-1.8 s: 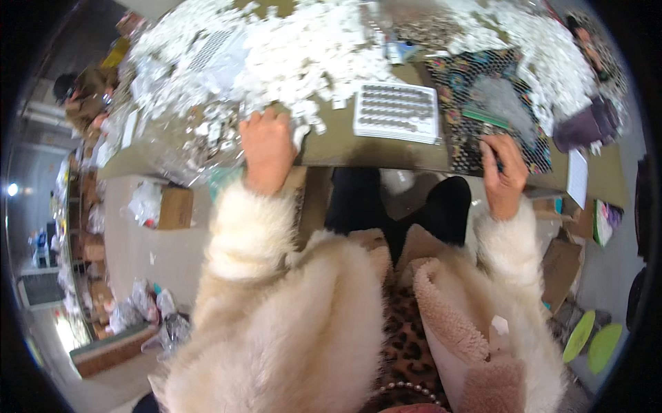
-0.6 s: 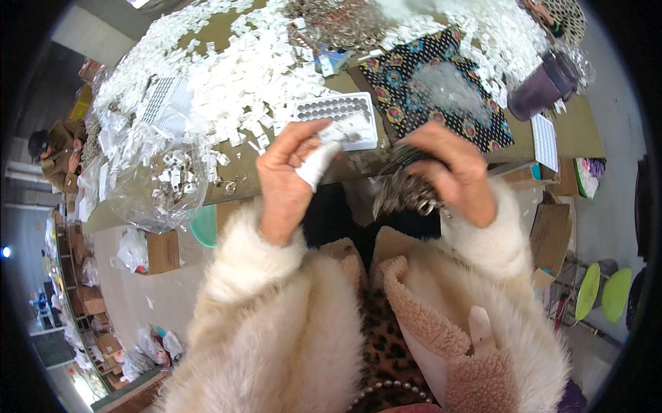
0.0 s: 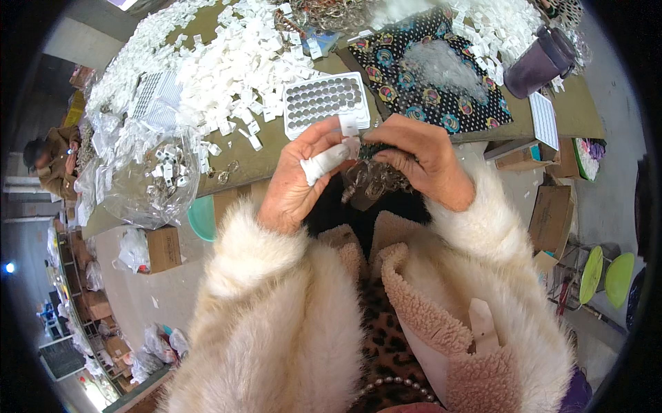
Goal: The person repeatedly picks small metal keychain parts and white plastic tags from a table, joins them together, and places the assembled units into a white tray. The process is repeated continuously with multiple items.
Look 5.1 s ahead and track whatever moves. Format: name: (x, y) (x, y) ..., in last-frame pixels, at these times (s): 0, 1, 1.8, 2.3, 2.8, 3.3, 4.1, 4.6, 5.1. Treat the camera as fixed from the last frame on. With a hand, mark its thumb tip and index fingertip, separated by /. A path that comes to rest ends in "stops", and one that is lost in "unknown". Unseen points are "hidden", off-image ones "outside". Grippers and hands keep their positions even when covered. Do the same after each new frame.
green circuit board strip with metal keychains: (374, 165) (371, 184) (384, 155) (391, 138) (439, 97) stops
white plastic hinged casing: (349, 128) (351, 151) (354, 147) (320, 127) (326, 126) (340, 144) (342, 144) (342, 135) (331, 142)
left hand: (344, 146)/(350, 123) (356, 169)/(354, 157) (358, 162)/(354, 149) (326, 138)/(326, 127) (334, 138)/(341, 126) (341, 146)/(341, 129) (351, 152)/(352, 133) (340, 153)/(350, 145) (339, 161)/(346, 145)
right hand: (377, 158)/(370, 139) (365, 175)/(368, 166) (369, 174)/(373, 165) (400, 126)/(402, 119) (368, 138)/(371, 124) (368, 152)/(369, 149) (368, 147)/(369, 143) (354, 167)/(355, 153) (349, 165)/(345, 157)

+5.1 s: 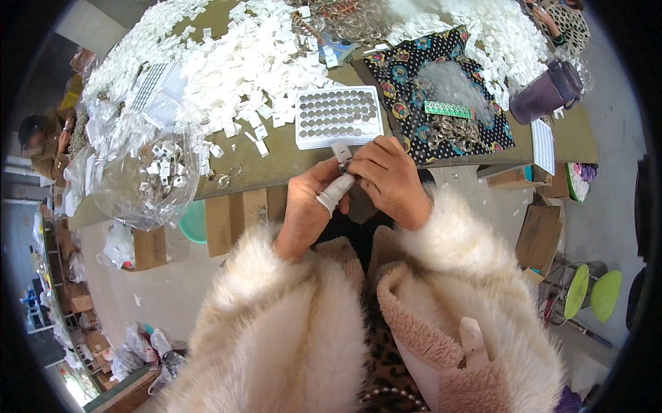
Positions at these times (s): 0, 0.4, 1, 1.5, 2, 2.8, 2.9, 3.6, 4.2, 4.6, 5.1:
white plastic hinged casing: (342, 155) (311, 150) (325, 143) (338, 138) (331, 148) (338, 145) (337, 144) (361, 166) (367, 182) (362, 179) (368, 164)
left hand: (349, 176)/(356, 159) (320, 162)/(328, 149) (330, 164)/(336, 149) (343, 162)/(351, 162) (333, 164)/(340, 164) (342, 163)/(345, 159) (341, 162)/(344, 157) (347, 171)/(360, 181) (352, 175)/(368, 186) (351, 177)/(362, 178) (358, 166)/(370, 163)
right hand: (358, 179)/(356, 172) (361, 133)/(362, 125) (358, 131)/(352, 124) (350, 152)/(346, 143) (353, 142)/(349, 137) (350, 156)/(346, 149) (350, 158)/(345, 150) (362, 165)/(359, 154) (365, 192)/(367, 171) (402, 133)/(401, 122) (395, 145)/(396, 143)

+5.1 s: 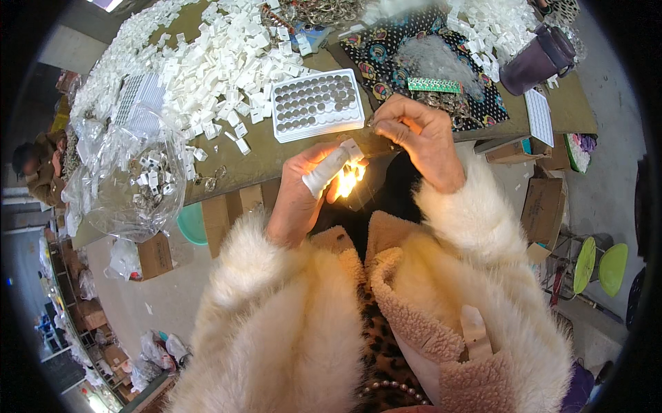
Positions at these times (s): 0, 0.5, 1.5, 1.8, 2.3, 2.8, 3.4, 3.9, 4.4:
green circuit board strip with metal keychains: (437, 93) (437, 93) (437, 93) (437, 93) (434, 101) (363, 167) (364, 175) (390, 148) (413, 125)
white plastic hinged casing: (351, 151) (354, 155) (302, 170) (237, 142) hidden hidden hidden hidden hidden
white plastic hinged casing: hidden hidden hidden hidden (226, 128) (339, 137) (342, 144) (339, 149) (295, 136)
left hand: (339, 154)/(354, 149) (342, 150)/(358, 156) (290, 160)/(312, 162) (240, 150)/(247, 151) (232, 138)/(225, 134) (333, 157)/(339, 143) (337, 163)/(341, 151) (342, 169)/(338, 161) (307, 150)/(316, 142)
right hand: (378, 128)/(379, 125) (362, 147)/(364, 144) (409, 100)/(401, 80) (428, 90)/(422, 71) (438, 96)/(439, 80) (357, 162)/(349, 143) (351, 171)/(349, 154) (349, 178)/(352, 170) (406, 116)/(407, 104)

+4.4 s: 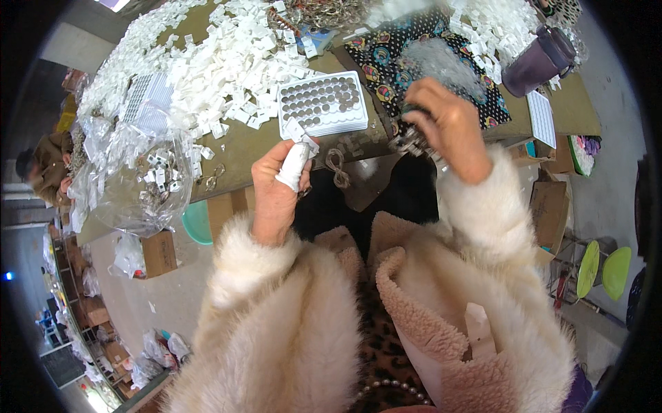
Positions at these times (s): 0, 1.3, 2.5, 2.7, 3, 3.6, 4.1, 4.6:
green circuit board strip with metal keychains: (416, 126) (438, 105) stops
white plastic hinged casing: (300, 136) (321, 146) (306, 139) (304, 137) (304, 134) (304, 129) (306, 131) (315, 130)
left hand: (311, 149)/(321, 142) (324, 152)/(335, 136) (311, 154)/(322, 151) (308, 153)/(319, 150) (307, 152)/(318, 148) (308, 147)/(319, 146) (309, 146)/(319, 141) (323, 151)/(330, 144)
right hand: (409, 117)/(409, 106) (350, 150)/(359, 146) (349, 109)/(344, 107) (347, 107)/(347, 102) (331, 110)/(332, 102) (340, 109)/(330, 102) (342, 107)/(333, 100) (329, 139)/(326, 132)

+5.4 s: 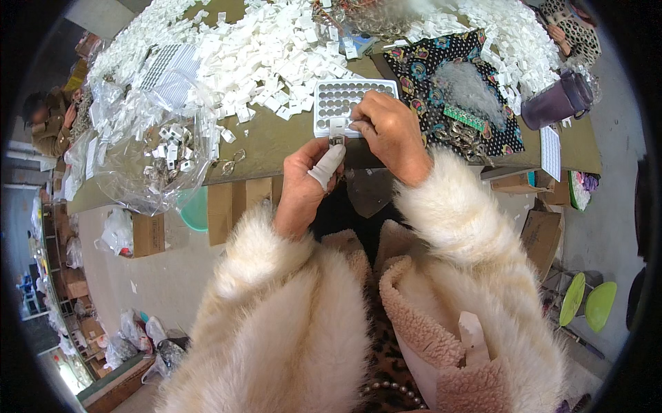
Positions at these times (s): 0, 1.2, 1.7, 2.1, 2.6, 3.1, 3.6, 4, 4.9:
white plastic hinged casing: (337, 131) (380, 163) (371, 162) (379, 174) (385, 186) (375, 173) (368, 162) (379, 164) (372, 170)
left hand: (340, 147)/(347, 145) (371, 170)/(387, 185) (357, 158)/(370, 171) (368, 167)/(379, 186) (373, 176)/(384, 183) (369, 169)/(373, 184) (363, 164)/(373, 160) (372, 166)/(375, 155) (362, 162)/(375, 175)
right hand: (357, 121)/(358, 114) (380, 152)/(375, 151) (368, 170)/(366, 149) (376, 183)/(384, 162) (383, 191)/(388, 170) (415, 133)/(413, 133) (407, 142)/(410, 140) (386, 150)/(392, 147) (381, 164)/(383, 163)

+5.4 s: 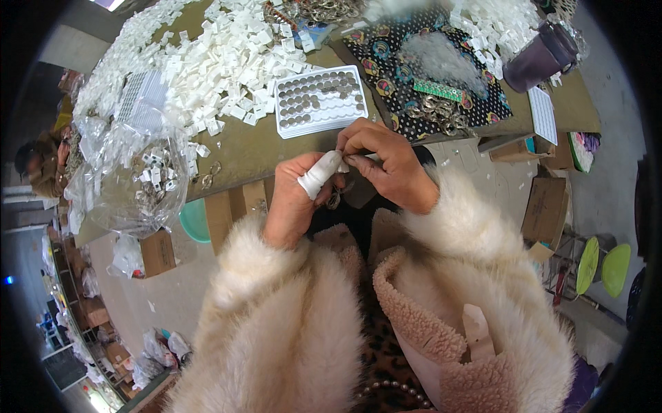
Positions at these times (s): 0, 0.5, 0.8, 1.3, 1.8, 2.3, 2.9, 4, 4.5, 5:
green circuit board strip with metal keychains: (438, 100) (438, 100) (438, 100) (424, 93) (426, 95) (417, 119) (360, 161) (372, 176) (373, 179) (376, 183)
white plastic hinged casing: (342, 164) (345, 169) (319, 172) (282, 178) hidden hidden hidden hidden hidden hidden
white plastic hinged casing: hidden hidden hidden hidden hidden hidden (334, 129) (337, 150) (337, 152) (340, 155)
left hand: (334, 156)/(344, 170) (335, 155)/(347, 169) (318, 152)/(325, 192) (279, 148)/(293, 158) (261, 120)/(254, 108) (224, 104)/(225, 100) (315, 133)/(335, 122) (341, 181)/(336, 173) stops
right hand: (349, 158)/(352, 152) (355, 164)/(353, 154) (350, 172)/(348, 163) (437, 88)/(433, 75) (440, 95)/(439, 78) (422, 114)/(416, 93) (356, 158)/(349, 134) (364, 178)/(356, 158) (367, 182)/(359, 161) (368, 182)/(359, 164)

